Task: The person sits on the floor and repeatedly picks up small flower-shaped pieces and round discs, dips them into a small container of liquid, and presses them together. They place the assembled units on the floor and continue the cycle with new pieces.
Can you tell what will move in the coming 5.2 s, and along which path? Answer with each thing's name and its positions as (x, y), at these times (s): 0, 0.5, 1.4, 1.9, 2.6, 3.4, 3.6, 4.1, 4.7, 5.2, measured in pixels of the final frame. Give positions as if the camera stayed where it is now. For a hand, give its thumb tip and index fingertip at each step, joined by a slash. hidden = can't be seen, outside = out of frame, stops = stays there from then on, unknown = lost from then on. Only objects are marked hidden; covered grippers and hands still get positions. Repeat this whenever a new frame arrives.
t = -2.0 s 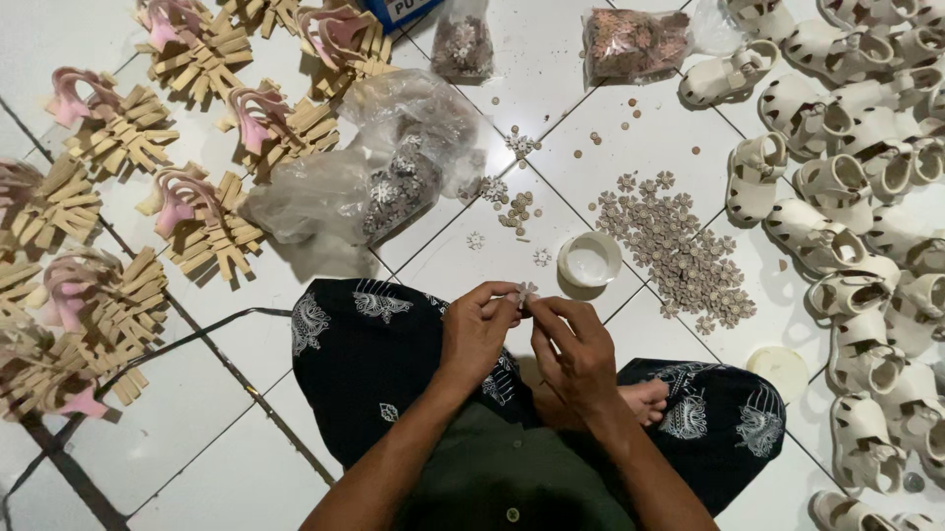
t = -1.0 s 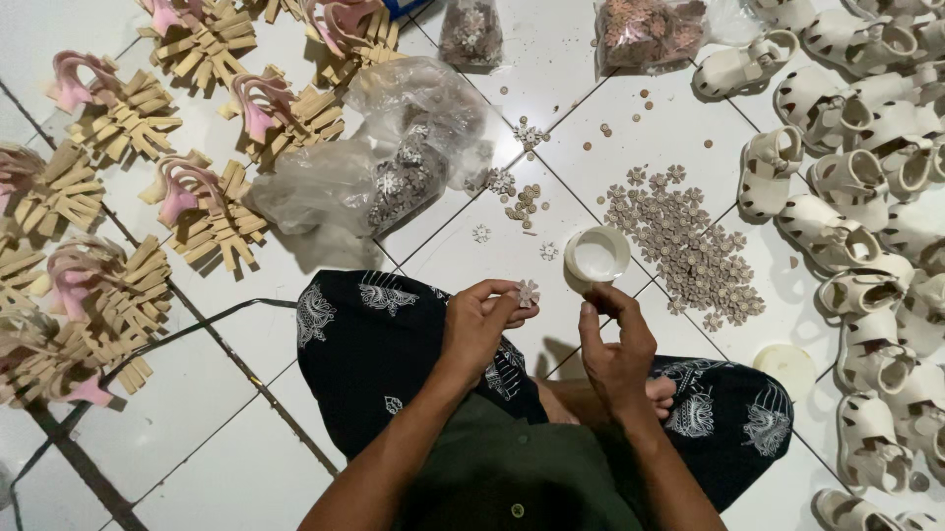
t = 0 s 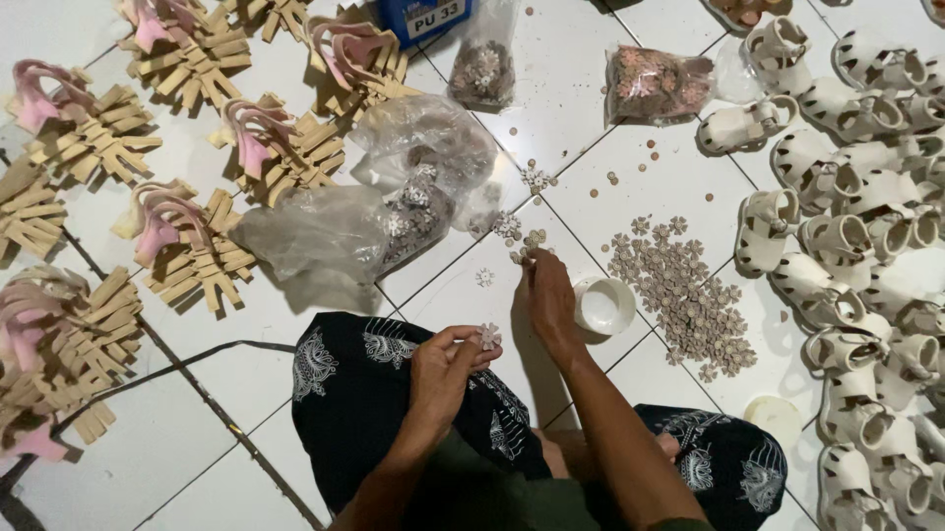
small grey-pink flower cutout: (489, 336) (509, 324) (534, 327) (543, 336) (547, 351) (537, 357) (541, 361) (550, 370) (529, 374) (540, 373)
small round beige disc: hidden (566, 289) (557, 342) (550, 340) (547, 351) (537, 357) (541, 361) (536, 367) (529, 374) (579, 356)
left hand: (475, 340)/(485, 335) (496, 327)/(504, 322) (522, 329)/(530, 322) (534, 335)/(542, 329) (531, 349)/(544, 345) (522, 340)/(545, 353) (512, 336)/(540, 353) (548, 367)/(550, 367) (519, 344)/(541, 363) (541, 372)/(541, 378)
right hand: (524, 272)/(530, 256) (573, 292)/(583, 268) (568, 347)/(588, 314) (558, 346)/(582, 321) (565, 345)/(581, 311) (555, 358)/(572, 318) (559, 353)/(574, 317) (566, 365)/(581, 330) (547, 370)/(568, 327) (558, 369)/(567, 335)

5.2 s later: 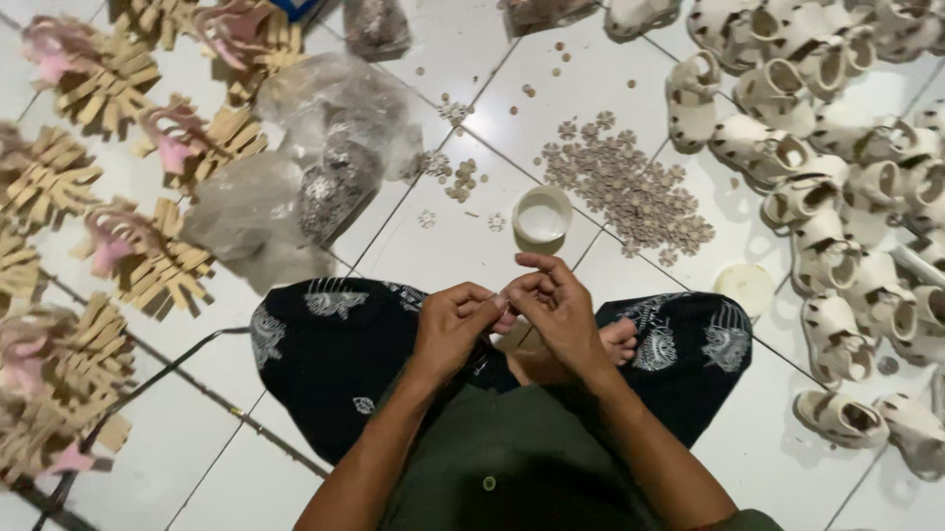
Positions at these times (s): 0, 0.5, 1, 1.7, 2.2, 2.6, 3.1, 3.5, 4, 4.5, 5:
small grey-pink flower cutout: (501, 301) (582, 257) hidden hidden hidden hidden hidden hidden hidden hidden hidden
small grey-pink flower cutout: (496, 221) (496, 221) (496, 221) (496, 221) (497, 255) (497, 283) (494, 284) (467, 277) (463, 279) (489, 285) (489, 260)
small round beige disc: (539, 278) (582, 257) hidden hidden hidden hidden hidden hidden hidden hidden hidden
left hand: (499, 299)/(504, 306) (505, 315)/(502, 296) (438, 299)/(442, 318) (446, 281)/(451, 292) (444, 275)/(452, 296) (458, 273)/(465, 292) (492, 280)/(488, 274) (465, 284)/(465, 280) (460, 290)/(466, 285) (490, 290)/(496, 285) (482, 267)/(490, 257)
right hand: (515, 292)/(519, 260) (593, 257)/(608, 232) (691, 192)/(711, 178) (485, 257)/(484, 225) (487, 250)/(487, 224) (512, 273)/(512, 245) (505, 283)/(512, 246) (530, 250)/(548, 218) (533, 250)/(555, 234) (501, 277)/(504, 249) (509, 275)/(500, 252)

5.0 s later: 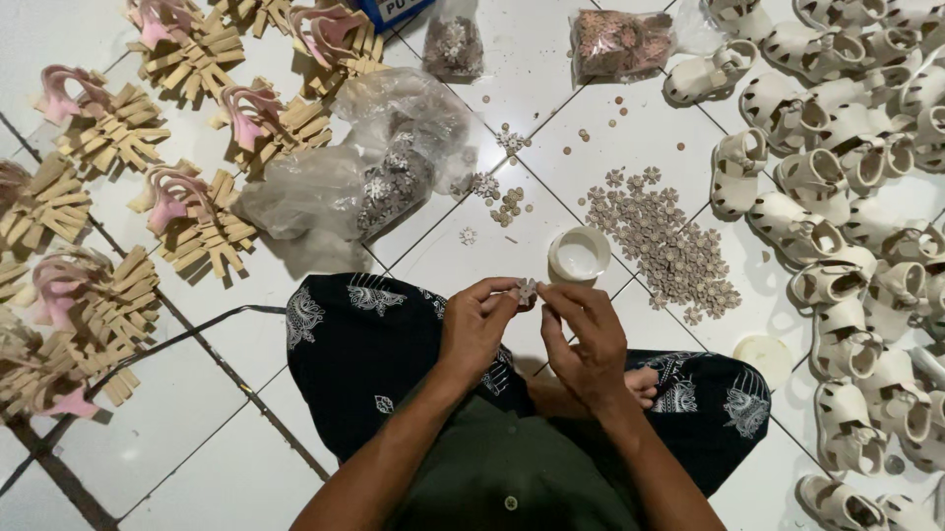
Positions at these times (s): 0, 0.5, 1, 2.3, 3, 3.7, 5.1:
small grey-pink flower cutout: (526, 289) (526, 291) (529, 292) (526, 300) (501, 309) (491, 306) (535, 292)
small round beige disc: hidden hidden hidden hidden hidden (535, 219) (557, 274)
left hand: (517, 295)/(525, 286) (516, 296)/(524, 289) (517, 299)/(528, 290) (515, 306)/(523, 298) (492, 310)/(500, 305) (480, 309)/(489, 303) (522, 294)/(532, 287)
right hand: (546, 308)/(544, 284) (536, 319)/(529, 292) (535, 322)/(530, 293) (533, 330)/(526, 301) (550, 249)/(564, 217) (538, 221)/(544, 204) (557, 292)/(574, 264)

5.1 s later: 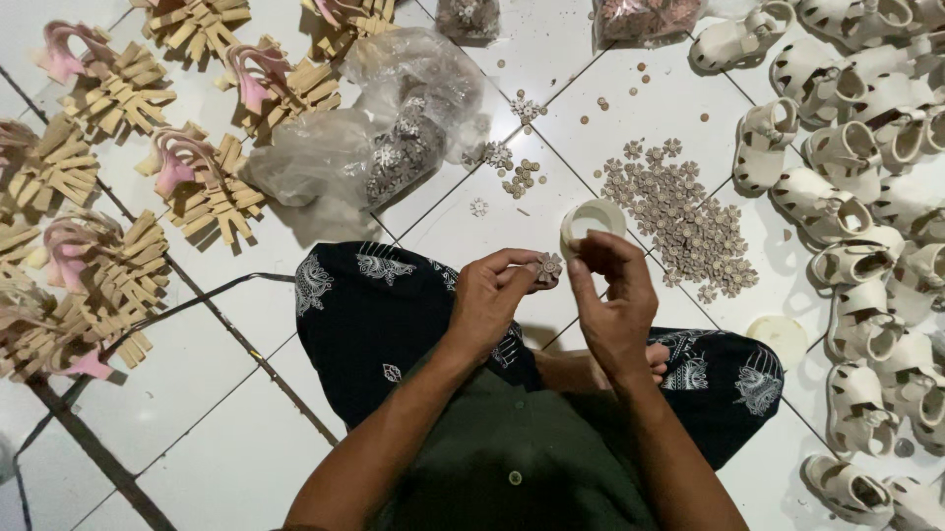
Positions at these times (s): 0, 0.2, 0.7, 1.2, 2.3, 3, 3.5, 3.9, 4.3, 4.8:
small grey-pink flower cutout: (548, 265) (549, 267) (549, 265) (549, 268) (559, 285) (554, 286) (556, 290) (560, 290) (554, 291) (619, 272)
small round beige disc: (571, 248) (572, 254) (552, 267) (549, 268) hidden (554, 286) (557, 288) (560, 290) (554, 291) (619, 272)
left hand: (534, 268)/(544, 261) (535, 268)/(547, 261) (536, 269)/(548, 260) (536, 270)/(548, 263) (555, 287)/(557, 280) (524, 258)/(558, 276) (555, 289)/(560, 291) (546, 276)/(560, 289) (515, 258)/(554, 285) (534, 299)/(539, 293)
right hand: (571, 266)/(589, 237) (579, 265)/(597, 235) (566, 278)/(588, 245) (568, 279)/(588, 247) (572, 281)/(589, 250) (571, 278)/(588, 246) (572, 285)/(594, 248) (575, 282)/(592, 249) (577, 282)/(591, 252) (632, 275)/(656, 252)

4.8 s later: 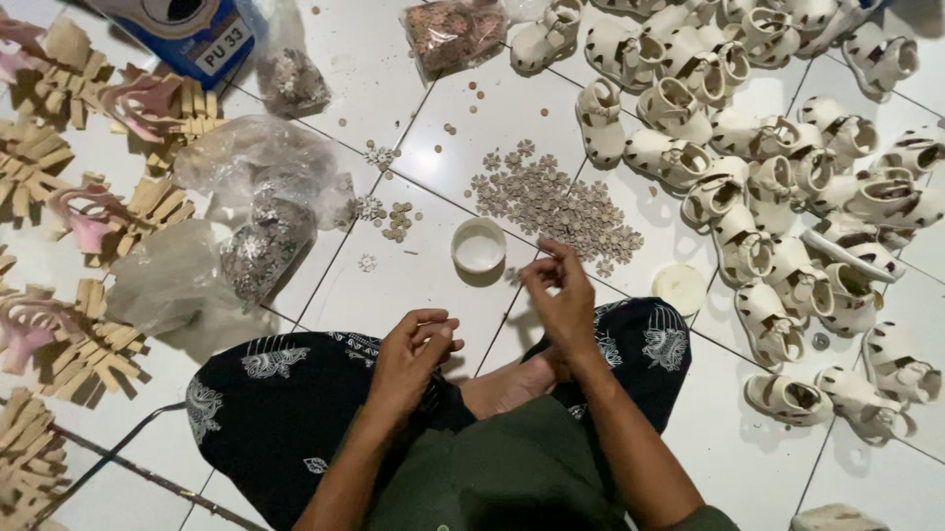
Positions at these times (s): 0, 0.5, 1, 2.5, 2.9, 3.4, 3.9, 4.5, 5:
small grey-pink flower cutout: (514, 274) (593, 198) hidden hidden hidden hidden hidden hidden hidden
small grey-pink flower cutout: hidden hidden hidden (401, 223) (429, 265) (435, 285) (412, 306) (413, 314) (432, 301)
small round beige disc: (514, 274) (593, 198) hidden hidden hidden hidden hidden hidden hidden
left hand: (442, 330)/(448, 320) (398, 325)/(405, 341) (390, 302)/(400, 324) (408, 305)/(413, 311) (408, 290)/(412, 298) (414, 291)/(411, 289) (403, 310)/(409, 303) (405, 320)/(413, 310) (421, 309)/(429, 298)
right hand: (525, 274)/(540, 245) (587, 215)/(603, 200) (451, 255)/(454, 226) (414, 220)/(421, 189) (443, 261)/(445, 232) (448, 284)/(458, 233) (481, 277)/(491, 242) (479, 278)/(497, 260) (459, 325)/(444, 307)

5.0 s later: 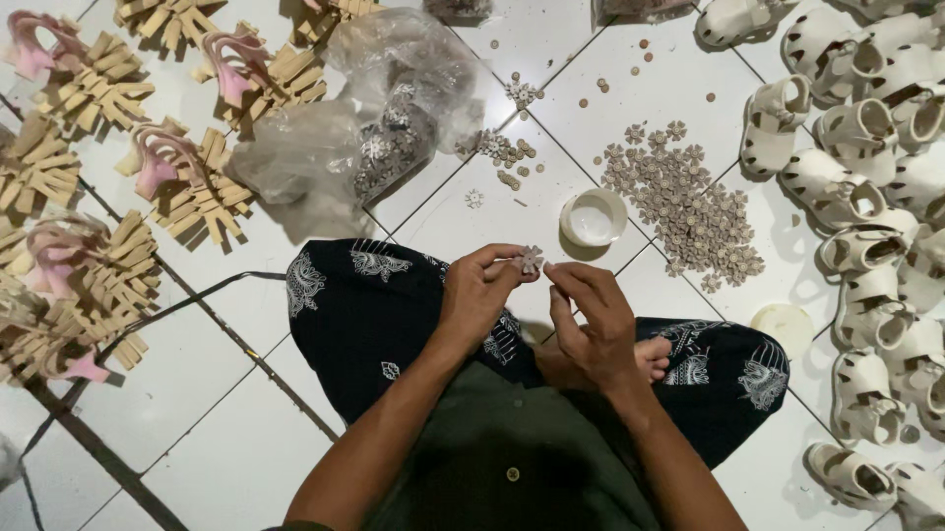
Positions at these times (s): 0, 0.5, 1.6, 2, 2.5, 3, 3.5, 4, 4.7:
small grey-pink flower cutout: (530, 258) (537, 256) (534, 268) (515, 267) (488, 271) (514, 260) (536, 261) (539, 263) (551, 273)
small round beige disc: hidden hidden hidden hidden hidden (562, 240) (576, 265) (546, 265) (551, 273)
left hand: (518, 263)/(527, 254) (529, 262)/(538, 253) (525, 271)/(533, 265) (504, 271)/(512, 263) (477, 276)/(488, 270) (503, 265)/(514, 261) (524, 267)/(534, 259) (533, 267)/(542, 259) (536, 277)/(550, 269)
right hand: (556, 291)/(551, 269) (547, 286)/(539, 257) (600, 295)/(611, 270) (561, 246)/(574, 212) (531, 204)/(537, 178) (568, 245)/(583, 218) (583, 270)/(603, 234) (557, 276)/(581, 245) (571, 268)/(585, 236)

